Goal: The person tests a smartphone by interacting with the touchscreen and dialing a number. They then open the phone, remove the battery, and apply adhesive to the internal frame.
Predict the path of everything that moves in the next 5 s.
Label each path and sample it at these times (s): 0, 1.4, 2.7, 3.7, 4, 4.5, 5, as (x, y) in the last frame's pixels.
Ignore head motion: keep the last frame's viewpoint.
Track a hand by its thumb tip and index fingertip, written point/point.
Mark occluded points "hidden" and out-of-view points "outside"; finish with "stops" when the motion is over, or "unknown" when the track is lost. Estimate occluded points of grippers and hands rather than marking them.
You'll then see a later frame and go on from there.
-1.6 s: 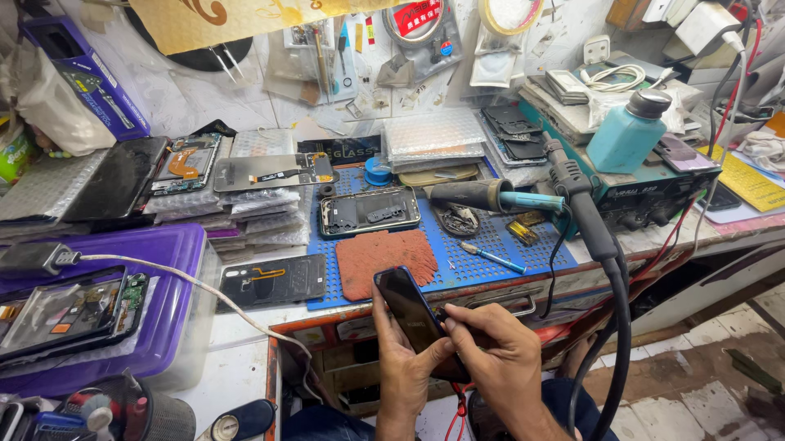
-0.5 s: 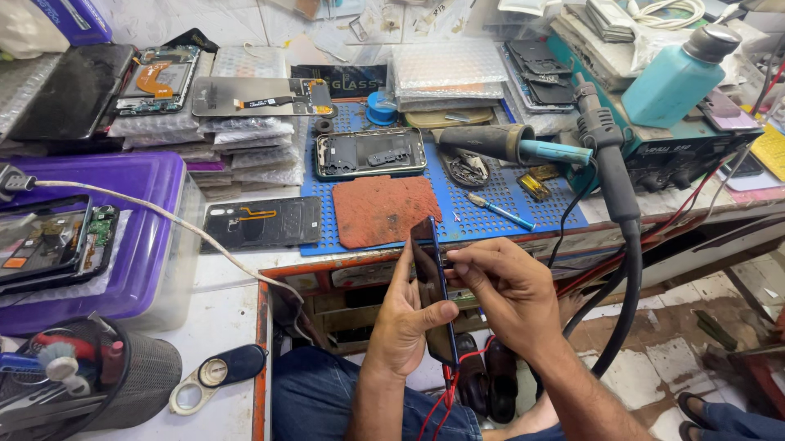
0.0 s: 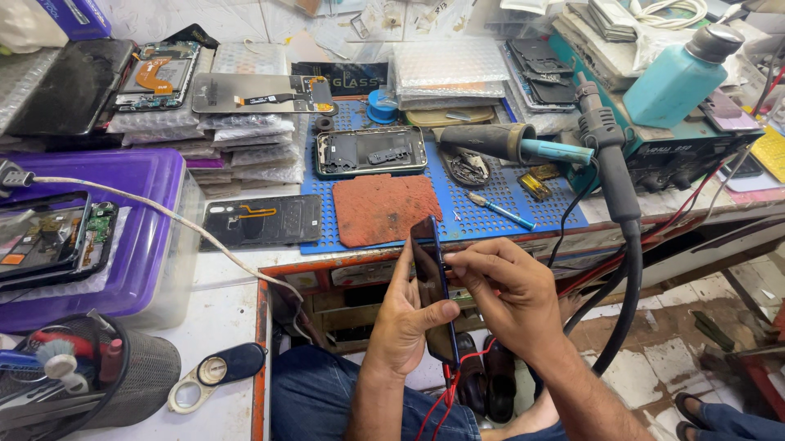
blue smartphone: (433, 289) (429, 276) (432, 280) (434, 285) (434, 283) (419, 276) (427, 280)
red power leads: (445, 397) (463, 374) (465, 377) (464, 380) (464, 380) (450, 373) (454, 380)
left hand: (457, 311)/(428, 230) (466, 301)/(393, 225) (463, 303)/(399, 226) (460, 311)/(400, 230) (460, 309)/(405, 226) (464, 299)/(375, 229) (464, 306)/(395, 226)
right hand: (462, 272)/(453, 258) (471, 283)/(474, 260) (467, 283)/(461, 265) (468, 283)/(462, 268) (469, 286)/(463, 273) (485, 270)/(470, 258) (469, 285)/(468, 266)

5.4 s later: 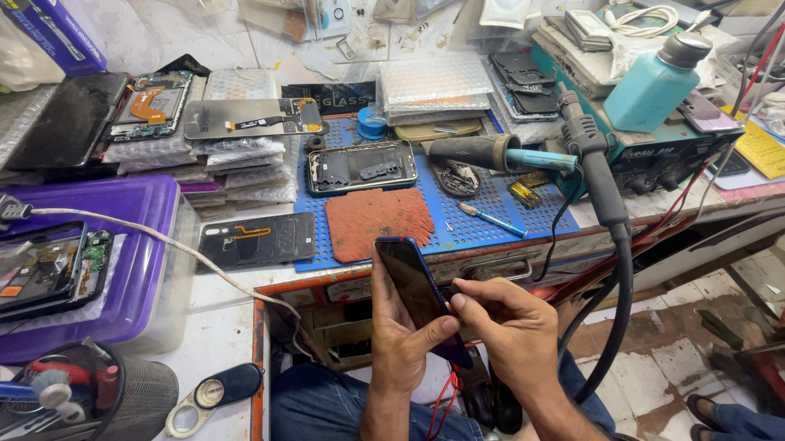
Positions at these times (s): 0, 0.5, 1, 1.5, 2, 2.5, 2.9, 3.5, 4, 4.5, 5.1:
blue smartphone: (420, 296) (425, 299) (427, 302) (430, 303) (434, 305) (432, 305) (417, 295) (414, 296) (413, 304) (405, 299) (398, 294)
razor blade: hidden hidden hidden hidden hidden hidden hidden (456, 282) (452, 253) hidden hidden
red power leads: (446, 396) (448, 403) (447, 406) (446, 409) (441, 410) (441, 410) (429, 390) (425, 391) (431, 404) (422, 396) (422, 384)
left hand: (457, 320)/(384, 241) (457, 323)/(395, 242) (456, 327)/(402, 242) (458, 328)/(408, 242) (462, 327)/(415, 243) (459, 326)/(414, 243) (460, 312)/(371, 247) (458, 311)/(365, 252) (433, 326)/(397, 235) (420, 325)/(388, 242) (413, 323)/(380, 237)
right hand: (461, 303)/(461, 284) (462, 299)/(459, 284) (463, 303)/(460, 288) (467, 299)/(463, 281) (465, 293)/(456, 279) (465, 291)/(458, 274) (468, 297)/(461, 287) (464, 295)/(463, 289) (464, 251)/(461, 253) (420, 204)/(425, 204) (429, 199)/(417, 194)

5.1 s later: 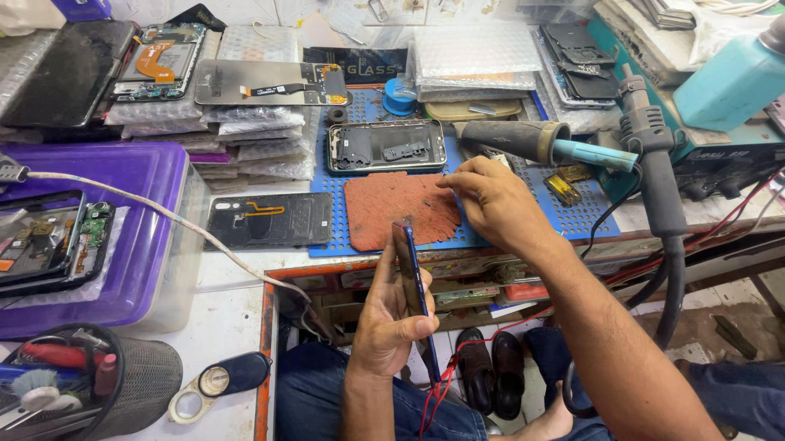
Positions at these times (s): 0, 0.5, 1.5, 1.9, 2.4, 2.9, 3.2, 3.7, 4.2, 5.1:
blue smartphone: (416, 294) (421, 293) (421, 281) (425, 282) (426, 285) (430, 286) stops
red power leads: (437, 394) (436, 398) (437, 385) (442, 377) (439, 377) (438, 377) (439, 378) (438, 379) (433, 378) (431, 381)
left hand: (432, 330)/(399, 228) (442, 323)/(401, 228) (453, 313)/(382, 227) (464, 310)/(377, 235) (468, 315)/(375, 241) (472, 316)/(377, 239) (474, 317)/(380, 238) (472, 316)/(380, 238) (477, 318)/(381, 240) (479, 320)/(383, 242)
right hand: (456, 190)/(443, 184) (474, 187)/(468, 175) (467, 283)/(466, 273) (467, 293)/(464, 282) (470, 296)/(470, 286) (477, 300)/(476, 281) (483, 299)/(479, 286) (487, 298)/(481, 286) (483, 302)/(482, 291) (483, 308)/(484, 298)

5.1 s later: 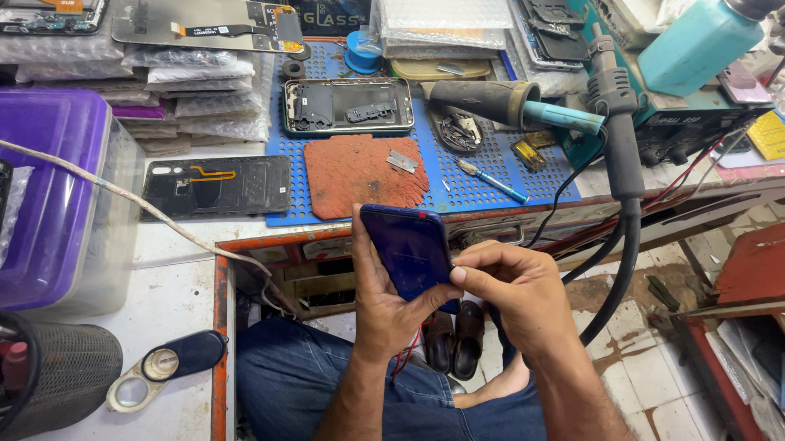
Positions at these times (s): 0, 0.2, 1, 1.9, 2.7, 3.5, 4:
blue smartphone: (411, 256) (414, 256) (421, 262) (415, 252) (410, 249) (394, 245) (390, 245)
left hand: (457, 288)/(356, 206) (457, 295)/(360, 207) (462, 308)/(375, 206) (443, 274)/(363, 199) (436, 270)/(355, 200) (419, 267)/(343, 199) (414, 264)/(341, 199)
right hand: (460, 276)/(461, 266) (462, 281)/(463, 269) (466, 286)/(468, 263) (453, 271)/(463, 249) (459, 266)/(472, 235) (445, 180)/(450, 151) (451, 187)/(447, 167)

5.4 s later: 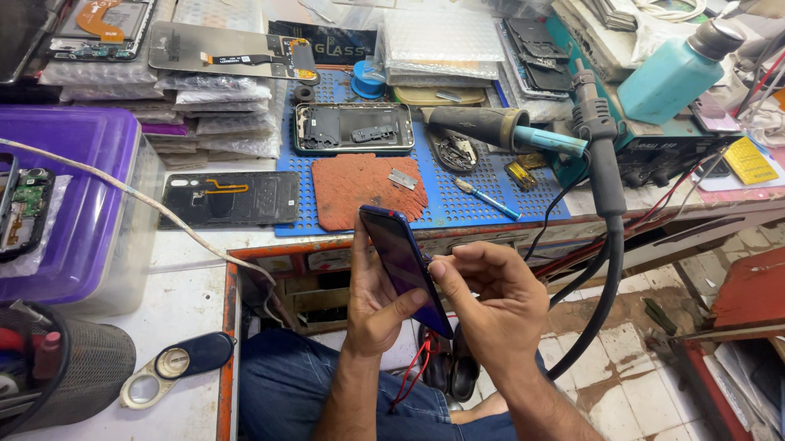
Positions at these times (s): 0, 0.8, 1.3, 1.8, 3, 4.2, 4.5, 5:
right hand: (443, 271)/(460, 254) (439, 275)/(449, 255) (440, 273)/(437, 254) (446, 254)/(440, 239) (443, 256)/(439, 236) (452, 246)/(444, 245) (450, 242)/(445, 244) (459, 248)/(448, 244)

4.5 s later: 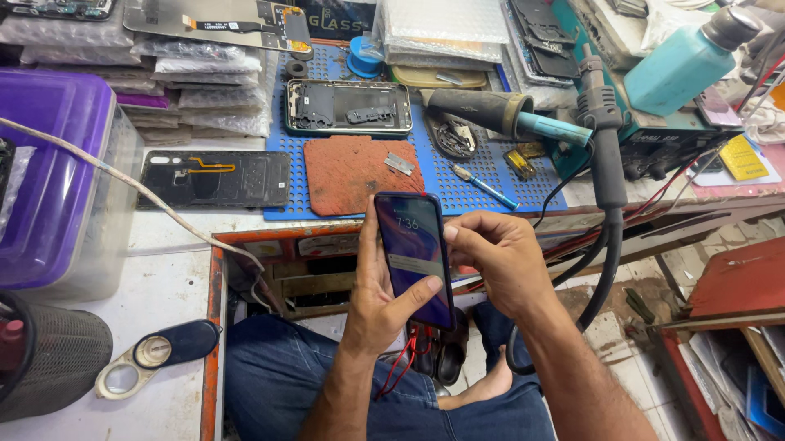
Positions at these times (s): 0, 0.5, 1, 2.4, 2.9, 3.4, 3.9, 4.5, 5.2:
blue smartphone: (415, 257) (415, 259) (410, 253) (411, 253) (411, 254) (411, 254) (406, 247) (409, 254) (398, 255)
left hand: (435, 281)/(376, 196) (438, 283)/(375, 198) (435, 271)/(360, 198) (438, 271)/(364, 203) (439, 272)/(365, 204) (439, 271)/(364, 206) (424, 273)/(353, 206) (353, 275)/(359, 215) (345, 273)/(350, 221)
right hand: (452, 230)/(446, 232) (462, 237)/(450, 232) (438, 256)/(451, 226) (443, 261)/(456, 242) (442, 259)/(455, 238) (440, 260)/(449, 228) (454, 276)/(461, 241) (431, 286)/(415, 259) (458, 284)/(446, 261)

